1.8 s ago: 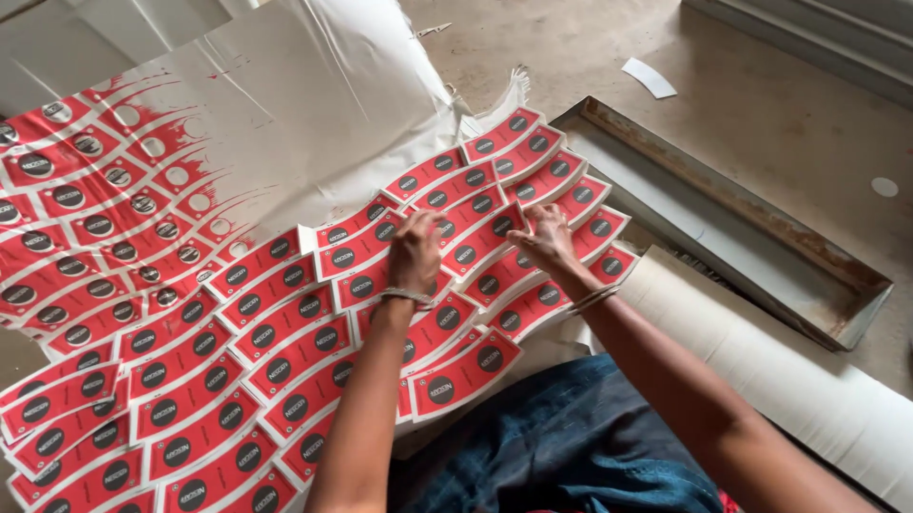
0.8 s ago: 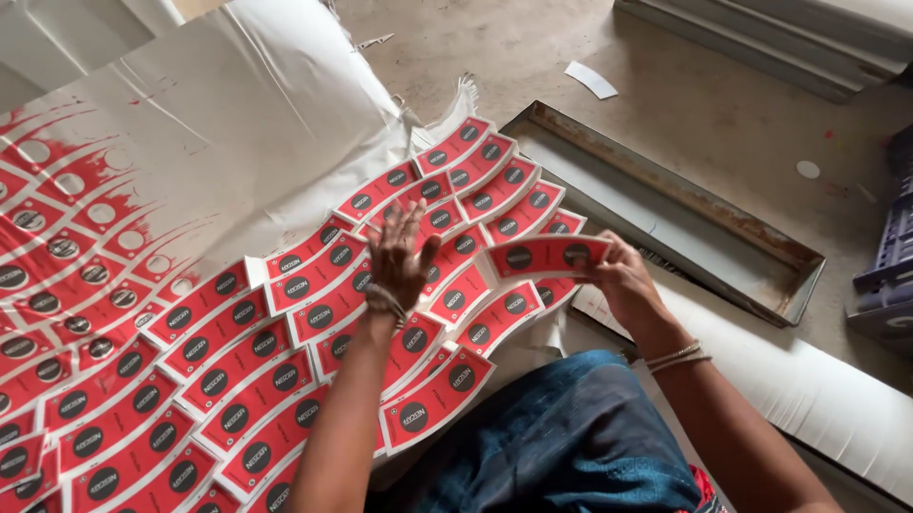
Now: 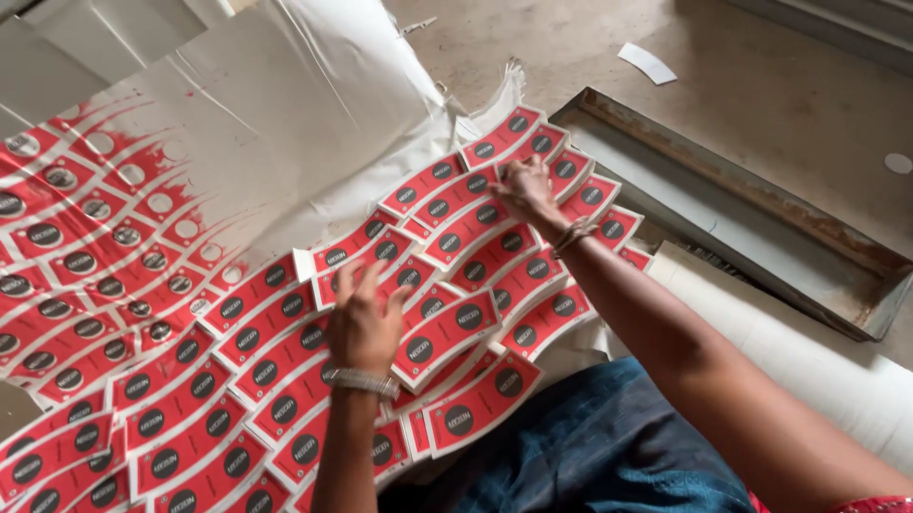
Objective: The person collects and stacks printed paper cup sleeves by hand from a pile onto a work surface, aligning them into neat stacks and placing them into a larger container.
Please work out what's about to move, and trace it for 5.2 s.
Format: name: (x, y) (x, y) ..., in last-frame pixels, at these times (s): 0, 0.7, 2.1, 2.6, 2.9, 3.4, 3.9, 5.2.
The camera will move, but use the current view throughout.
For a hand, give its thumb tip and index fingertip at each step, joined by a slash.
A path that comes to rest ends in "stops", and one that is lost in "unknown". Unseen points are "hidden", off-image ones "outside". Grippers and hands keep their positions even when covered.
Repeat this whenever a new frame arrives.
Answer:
thick bunch of red Nescafe cup sleeves: (514, 144) (514, 144) (514, 144) (518, 136) (492, 113) (516, 129) (461, 52) (605, 499)
left hand: (404, 295)/(377, 270) (431, 218)/(433, 197) (506, 193)/(478, 145) (493, 198)/(471, 152) (486, 192)/(464, 158) (502, 206)/(460, 153) (500, 216)/(477, 164) (559, 407)/(572, 412)
right hand: (483, 190)/(504, 172) (499, 207)/(511, 203) (541, 155)/(536, 166) (518, 124)/(558, 129) (493, 103)/(498, 91) (520, 127)/(529, 117) (466, 44)/(482, 32) outside

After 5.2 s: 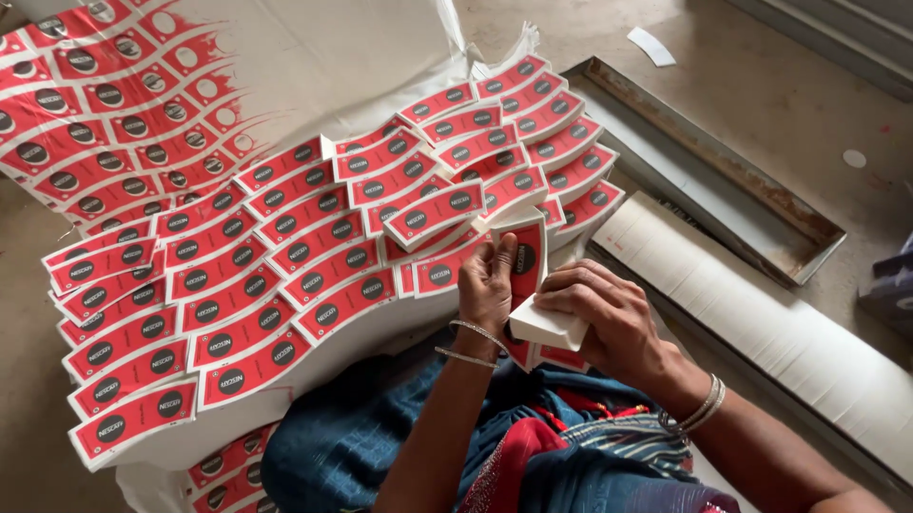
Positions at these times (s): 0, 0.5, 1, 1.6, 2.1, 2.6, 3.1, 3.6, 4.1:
small stack of red Nescafe cup sleeves: (435, 212) (435, 212) (435, 212) (429, 227) (413, 215) (408, 227) (404, 232) (434, 245) (698, 385)
thick bunch of red Nescafe cup sleeves: (534, 292) (476, 297) (438, 224) (423, 215) (406, 203) (401, 216) (396, 222) (437, 232) (733, 379)
left hand: (509, 237)/(520, 250) (419, 255)/(441, 237) (382, 266)/(364, 249) (415, 242)/(391, 219) (421, 246)/(343, 184) (408, 244)/(341, 184) (404, 237)/(326, 186) (438, 259)/(369, 184) (705, 346)/(691, 306)
right hand: (553, 325)/(541, 296) (463, 272)/(462, 244) (465, 224)/(450, 210) (450, 233)/(441, 200) (434, 220)/(417, 186) (433, 233)/(404, 195) (419, 242)/(411, 202) (470, 257)/(463, 205) (728, 402)/(720, 381)

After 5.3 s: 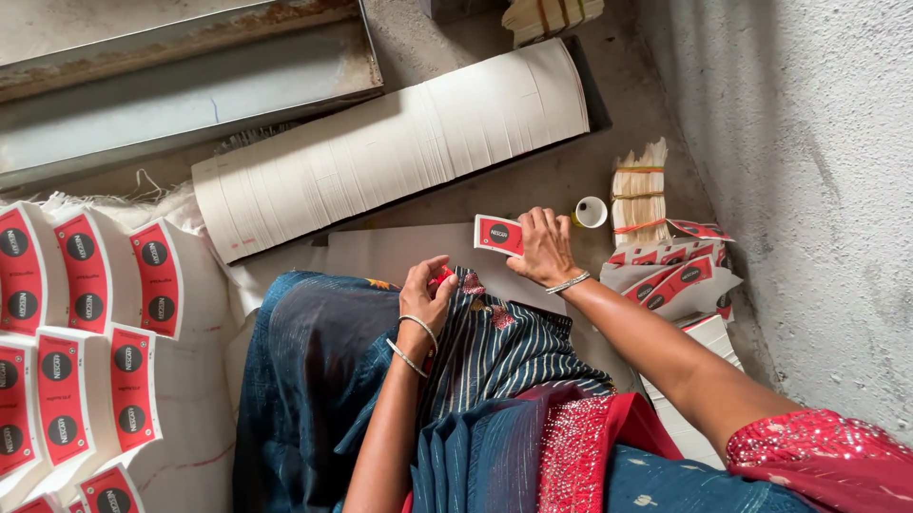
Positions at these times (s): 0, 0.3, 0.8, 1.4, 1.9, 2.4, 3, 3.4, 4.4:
small stack of red Nescafe cup sleeves: (514, 239) (503, 257) stops
thick bunch of red Nescafe cup sleeves: (511, 235) (494, 246) (560, 146) (582, 74) (570, 68) (583, 69) (581, 80) (571, 92) (584, 91)
left hand: (453, 276)/(444, 257) (473, 261)/(441, 245) (456, 261)/(437, 231) (434, 269)/(428, 254) (418, 263)/(416, 248) (425, 264)/(422, 249) (425, 274)/(421, 259) (428, 286)/(424, 271) (432, 285)/(428, 269)
right hand: (512, 260)/(523, 226) (502, 276)/(512, 232) (561, 141)/(578, 129) (588, 73)/(594, 61) (561, 58)/(583, 40) (572, 116)/(603, 67) (571, 139)/(603, 76) (545, 105)/(561, 65) (561, 102)/(559, 77)

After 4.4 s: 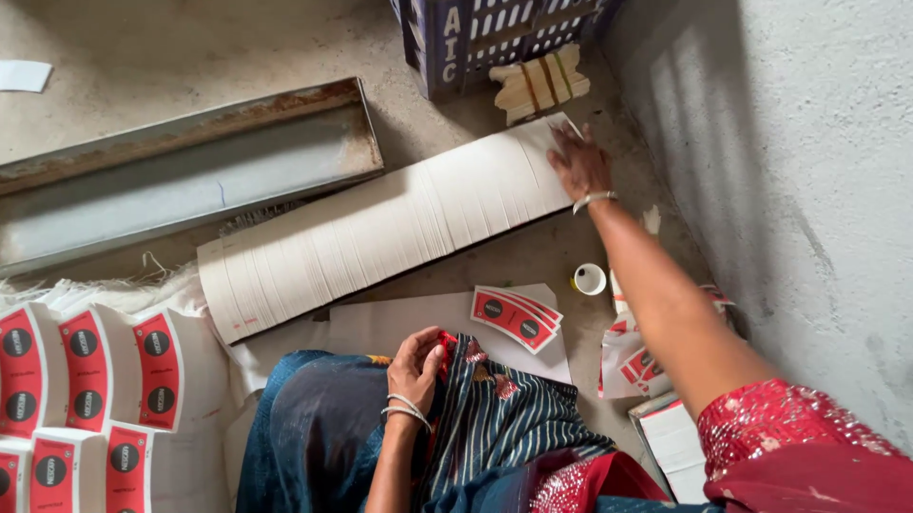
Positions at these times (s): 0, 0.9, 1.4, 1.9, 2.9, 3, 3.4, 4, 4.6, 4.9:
long metal tray filled with cup sleeves: (395, 228) (395, 228) (395, 228) (395, 228) (395, 228) (395, 228) (374, 232) (411, 228) (399, 210) (455, 224)
left hand: (439, 348)/(434, 331) (439, 344)/(433, 326) (436, 345)/(432, 329) (434, 347)/(429, 330) (434, 343)/(429, 325) (437, 341)/(432, 323) (435, 345)/(431, 328) (274, 281)/(222, 278) (277, 286)/(227, 300) (310, 296)/(269, 290)
right hand: (553, 160)/(549, 137) (569, 201)/(586, 152) (559, 200)/(572, 146) (527, 148)/(544, 114) (568, 138)/(600, 127) (568, 142)/(588, 133) (548, 138)/(554, 139) (567, 174)/(588, 149) (560, 148)/(580, 122) (594, 208)/(601, 195)

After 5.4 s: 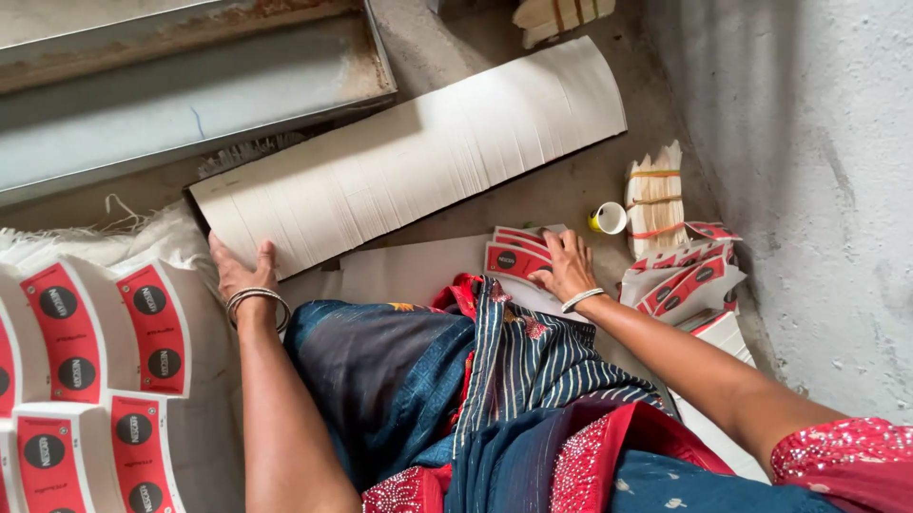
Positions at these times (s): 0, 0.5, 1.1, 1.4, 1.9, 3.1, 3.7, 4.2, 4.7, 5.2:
small stack of red Nescafe cup sleeves: (525, 258) (507, 248) (464, 250) (452, 263) (445, 255) (212, 255) (213, 226) (246, 246) (94, 237) (91, 280)
long metal tray filled with cup sleeves: (411, 160) (413, 165) (405, 167) (395, 177) (389, 176) (367, 181) (363, 171) (363, 205) (350, 219) (343, 240)
left hand: (270, 244)/(204, 231) (278, 245)/(217, 231) (278, 247)/(214, 233) (280, 249)/(218, 231) (282, 247)/(222, 227) (289, 238)/(229, 223) (295, 234)/(237, 221) (312, 230)/(231, 217) (306, 226)/(221, 209) (312, 254)/(247, 255)
right hand: (534, 277)/(548, 233) (544, 261)/(530, 238) (490, 240)/(488, 237) (495, 242)/(491, 239) (502, 239)/(491, 235) (311, 194)/(307, 191) (317, 176)/(306, 177) (360, 158)/(308, 183) (235, 173)/(202, 159) (192, 211)/(173, 208)

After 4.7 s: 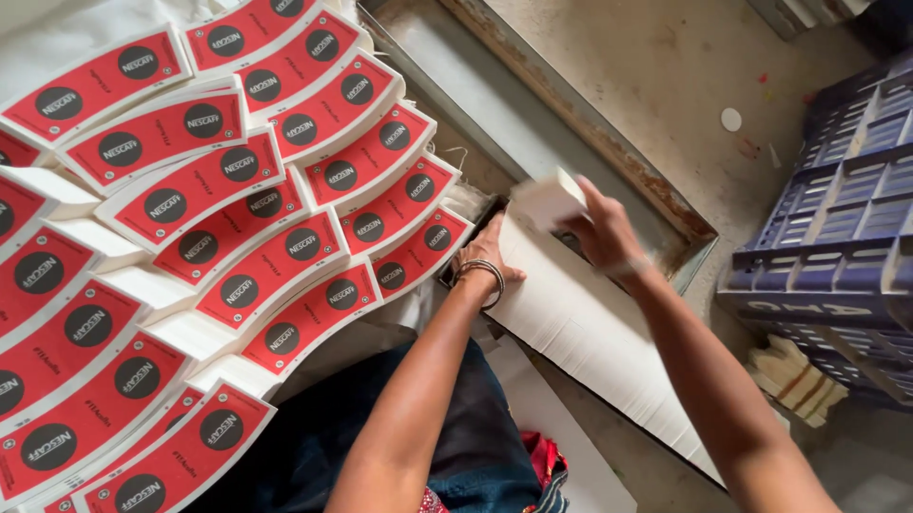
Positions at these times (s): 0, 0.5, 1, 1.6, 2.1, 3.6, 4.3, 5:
small stack of red Nescafe cup sleeves: (549, 200) (484, 195) (507, 223) (488, 237) (490, 247) (487, 236) (461, 259) (462, 245)
long metal tray filled with cup sleeves: (628, 349) (605, 350) stops
left hand: (525, 280)/(497, 209) (505, 297)/(475, 248) (481, 310)/(464, 256) (462, 304)/(442, 258) (468, 304)/(441, 247) (492, 300)/(483, 254) (471, 295)/(434, 258) (480, 318)/(432, 270)
right hand: (560, 220)/(561, 194) (500, 198)/(498, 185) (503, 208)/(510, 201) (509, 211)/(492, 209) (506, 224)/(491, 219) (500, 208)/(496, 209) (501, 244)/(476, 239) (480, 267)/(494, 229)

